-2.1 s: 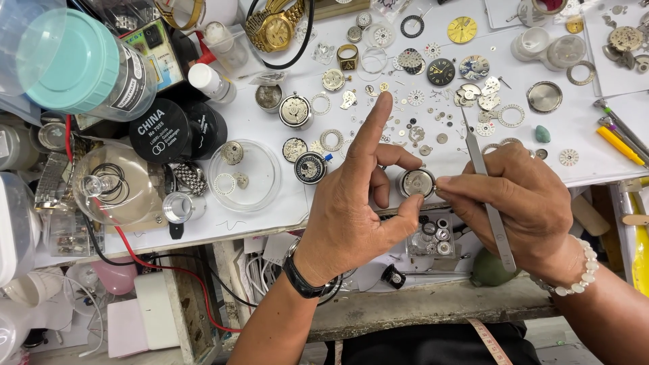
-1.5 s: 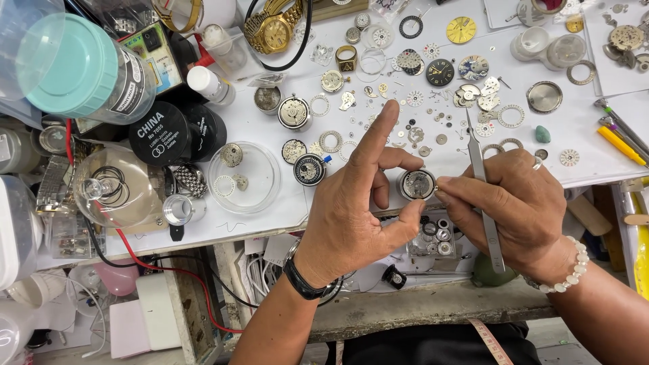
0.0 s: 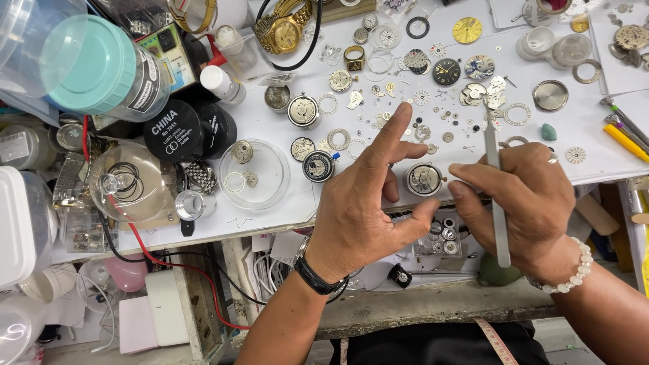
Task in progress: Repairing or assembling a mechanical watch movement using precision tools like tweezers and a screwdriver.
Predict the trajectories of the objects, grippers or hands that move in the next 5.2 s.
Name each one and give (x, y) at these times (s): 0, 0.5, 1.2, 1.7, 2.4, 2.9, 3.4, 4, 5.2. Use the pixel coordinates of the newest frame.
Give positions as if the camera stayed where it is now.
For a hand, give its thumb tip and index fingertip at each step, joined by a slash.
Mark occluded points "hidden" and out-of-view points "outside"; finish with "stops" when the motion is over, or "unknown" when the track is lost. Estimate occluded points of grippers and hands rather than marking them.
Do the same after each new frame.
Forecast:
steel tweezers: (497, 189) (521, 195) (547, 183) (610, 148) outside (624, 117) stops
purple-banded screwdriver: (629, 136) (629, 136) (629, 136) (629, 136) (629, 136) (607, 146) (579, 160) (454, 168) (424, 178)
watch movement with black rim: (424, 179) (424, 179) (428, 178) (433, 172) (427, 173) (419, 173) (418, 172) (414, 174) (410, 175)
metal movement holder ring: (423, 181) (423, 181) (427, 180) (432, 175) (426, 175) (418, 175) (417, 174) (412, 175) (409, 177)
left hand: (427, 198)/(401, 120) (450, 201)/(392, 114) (434, 198)/(398, 109) (441, 187)/(391, 111) (441, 187)/(391, 119) (434, 187)/(388, 119) (435, 183)/(387, 117) (437, 186)/(390, 123) (437, 190)/(386, 126)
right hand: (456, 180)/(459, 169) (512, 210)/(516, 172) (513, 200)/(556, 169) outside outside unknown

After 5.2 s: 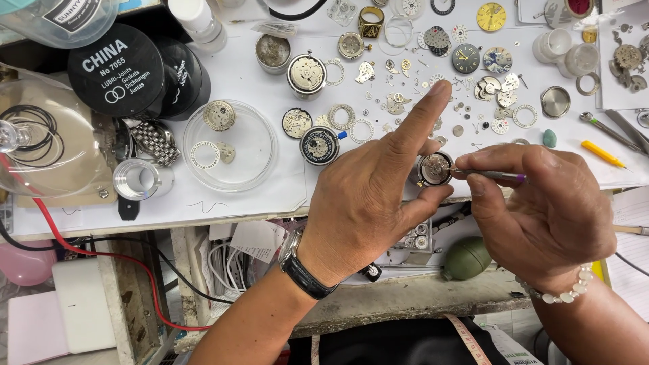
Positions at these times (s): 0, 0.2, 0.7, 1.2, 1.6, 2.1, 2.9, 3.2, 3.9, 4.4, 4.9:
right hand: (475, 170)/(537, 155) (470, 166)/(529, 148) (478, 167)/(525, 151) (492, 161)/(540, 132) (480, 169)/(533, 140) (494, 160)/(541, 127) (482, 171)/(539, 147) (484, 169)/(540, 140) (482, 168)/(536, 148) (494, 163)/(546, 131) (484, 170)/(538, 150)

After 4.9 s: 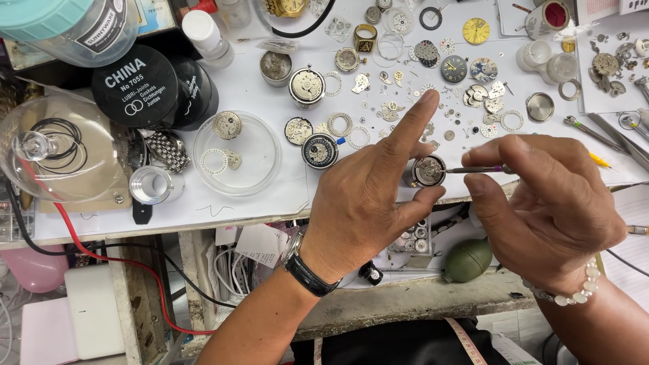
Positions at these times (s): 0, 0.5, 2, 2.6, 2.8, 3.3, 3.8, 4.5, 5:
steel tweezers: (619, 137) (619, 137) (619, 137) (644, 155) (616, 152) (567, 228) (527, 235) (544, 221) (545, 242)
purple-banded screwdriver: (482, 169) (484, 164) (617, 166) (581, 149) stops
yellow screwdriver: (597, 160) (597, 160) (607, 167) (592, 143) stops
watch movement with black rim: (429, 170) (429, 171) (449, 170) (449, 171) (445, 168) (440, 168) stops
metal movement holder ring: (427, 172) (427, 173) (448, 173) (448, 173) (444, 170) (439, 170) stops
right hand: (471, 170)/(516, 149) (480, 159)/(522, 129) (609, 166)/(619, 155) outside (633, 165)/(646, 147) (547, 228)/(534, 199) (488, 215)/(502, 201) (513, 190)/(523, 189) (507, 219)/(523, 198)

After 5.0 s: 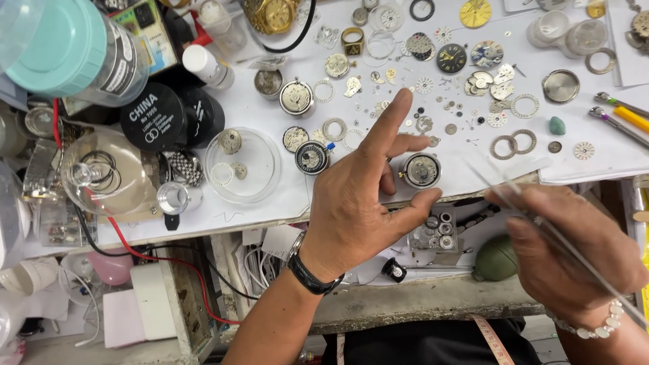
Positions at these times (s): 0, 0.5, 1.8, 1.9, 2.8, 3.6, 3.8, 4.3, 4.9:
steel tweezers: (558, 241) (538, 268) (513, 265) (524, 265) (579, 270) (466, 188) (465, 189) (511, 195) (468, 187)
watch movement with black rim: (422, 170) (421, 172) (423, 171) (424, 171) (425, 174) (428, 181) (430, 182) (418, 188) (401, 180)
metal movement holder ring: (421, 172) (420, 174) (422, 173) (422, 173) (424, 176) (428, 182) (429, 183) (473, 184) (445, 182)
left hand: (432, 186)/(397, 108) (442, 192)/(398, 115) (420, 184)/(397, 105) (421, 184)/(398, 106) (416, 198)/(400, 121) (402, 189)/(384, 145) (406, 197)/(382, 148) (391, 201)/(353, 164) (379, 190)/(345, 163)
right hand: (512, 217)/(526, 194) (482, 234)/(479, 223) (478, 245)/(472, 228) (479, 236)/(477, 224) (518, 226)/(529, 204) (412, 191)/(449, 156) (413, 195)/(448, 156) (454, 192)/(506, 148) (447, 205)/(454, 160)

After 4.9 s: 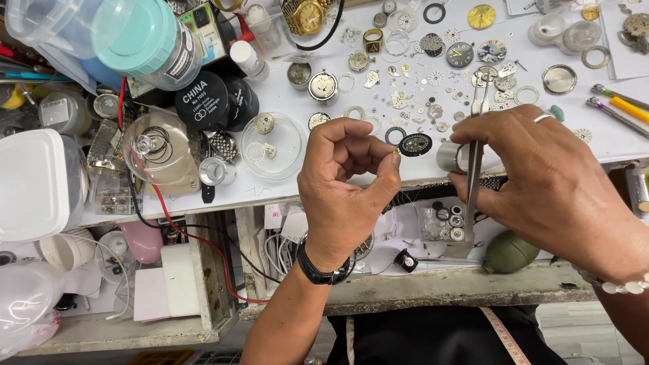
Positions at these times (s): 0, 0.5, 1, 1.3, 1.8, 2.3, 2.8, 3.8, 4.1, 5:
steel tweezers: (475, 162) (485, 165) (521, 165) (492, 163) (481, 169) (557, 189) (544, 201) (515, 228) (506, 226) (502, 229)
watch movement with black rim: (415, 145) (425, 154) (432, 155) (429, 151) (434, 154) stops
metal movement holder ring: (454, 157) (435, 153) (435, 153) (435, 153) (436, 156) (436, 152) (436, 151) (434, 153) stops
left hand: (396, 159)/(368, 134) (401, 158)/(396, 146) (410, 158)/(411, 153) (409, 156)/(411, 155) (414, 162)/(417, 160) (445, 170)/(429, 115) (439, 169)/(414, 100) (440, 165)/(424, 117) (440, 167)/(420, 119) (440, 169)/(415, 118)
right hand: (457, 182)/(462, 139) (442, 176)/(475, 129) (477, 164)/(509, 139) (453, 172)/(479, 149) (443, 175)/(465, 147) (534, 181)/(573, 128) (515, 183)/(547, 148) (472, 204)/(475, 190) (472, 204)/(472, 192) (472, 211)/(473, 195)

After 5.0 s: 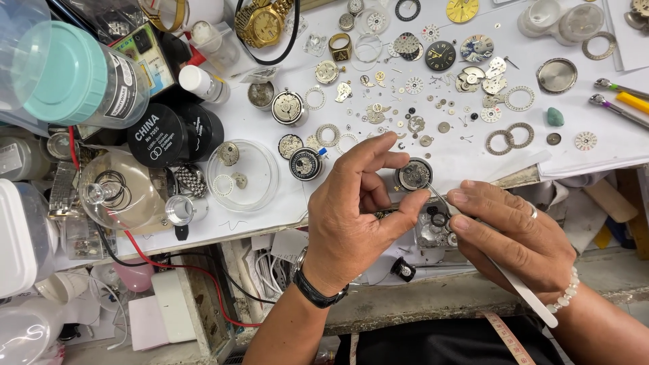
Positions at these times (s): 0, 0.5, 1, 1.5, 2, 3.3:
steel tweezers: (494, 259) (507, 262) (497, 262) (494, 263) (497, 256) (478, 148)
small metal watch bridge plate: hidden hidden hidden hidden (432, 168) (366, 121)
left hand: (422, 193)/(387, 142) (423, 193)/(379, 132) (423, 195)/(376, 130) (430, 204)/(368, 127) (431, 209)/(355, 126) (427, 232)/(388, 220)
right hand: (461, 236)/(460, 221) (465, 232)/(459, 220) (458, 233)/(453, 221) (460, 236)/(453, 223) (467, 227)/(462, 217) (408, 132)/(418, 124)

